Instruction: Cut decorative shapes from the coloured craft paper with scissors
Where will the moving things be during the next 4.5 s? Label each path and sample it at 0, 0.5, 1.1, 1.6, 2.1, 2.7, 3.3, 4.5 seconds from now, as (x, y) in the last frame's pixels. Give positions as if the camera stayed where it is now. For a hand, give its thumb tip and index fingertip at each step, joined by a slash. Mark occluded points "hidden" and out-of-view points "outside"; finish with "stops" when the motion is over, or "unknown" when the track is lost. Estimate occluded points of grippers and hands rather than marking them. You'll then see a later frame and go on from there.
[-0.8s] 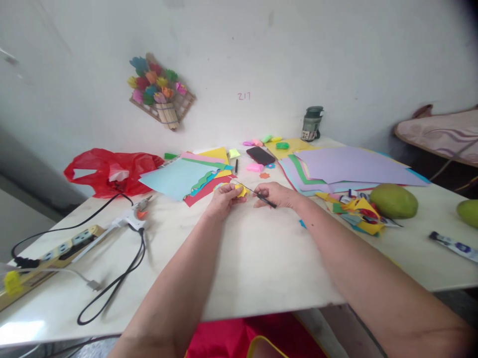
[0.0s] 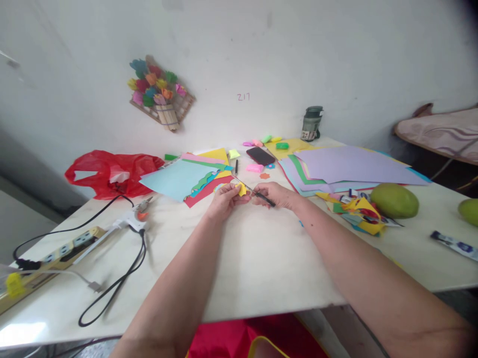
right hand: (251, 203)/(252, 198) (249, 203)/(253, 198) (248, 201)/(254, 199) (248, 202)/(253, 199) (248, 200)/(253, 199) (249, 201)/(254, 199) (248, 203)/(254, 201) (264, 196)/(269, 189)

